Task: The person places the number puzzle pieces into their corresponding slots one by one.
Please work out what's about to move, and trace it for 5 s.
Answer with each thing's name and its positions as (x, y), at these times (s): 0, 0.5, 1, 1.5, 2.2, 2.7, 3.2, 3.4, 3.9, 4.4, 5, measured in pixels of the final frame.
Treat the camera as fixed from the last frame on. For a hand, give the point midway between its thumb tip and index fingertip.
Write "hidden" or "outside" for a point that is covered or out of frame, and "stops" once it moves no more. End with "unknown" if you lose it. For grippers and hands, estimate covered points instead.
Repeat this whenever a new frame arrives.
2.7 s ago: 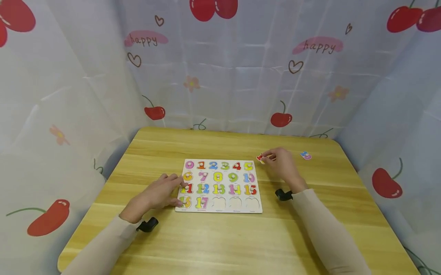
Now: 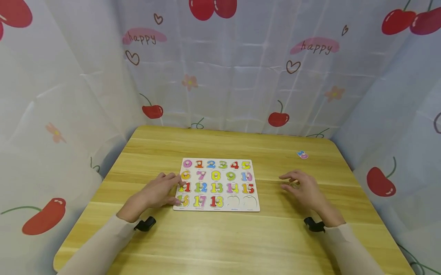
yellow and green number 19 puzzle piece: hidden (293, 189) (285, 188) (256, 193) (232, 201) stops
blue and pink number 20 puzzle piece: (302, 154) (302, 154) (302, 154) (302, 154) (302, 154) (302, 154) (302, 154) (302, 154) (302, 154) (297, 160) (296, 163)
right hand: (282, 183) (295, 189) (288, 188) (259, 194) (233, 203) (236, 203) (256, 188) (268, 175) (297, 158) (296, 159) (299, 161)

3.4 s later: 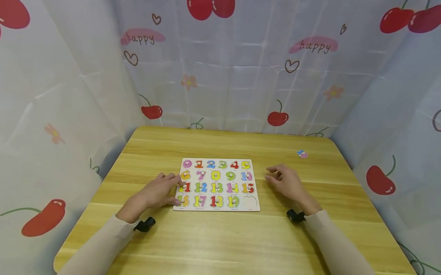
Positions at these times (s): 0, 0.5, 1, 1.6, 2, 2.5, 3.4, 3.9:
blue and pink number 20 puzzle piece: (302, 154) (302, 154) (297, 159) (296, 162) (292, 165) (270, 177) (249, 202) (249, 203)
right hand: (268, 174) (296, 158) (296, 158) (299, 160) (294, 164) (272, 177) (251, 203) (251, 203)

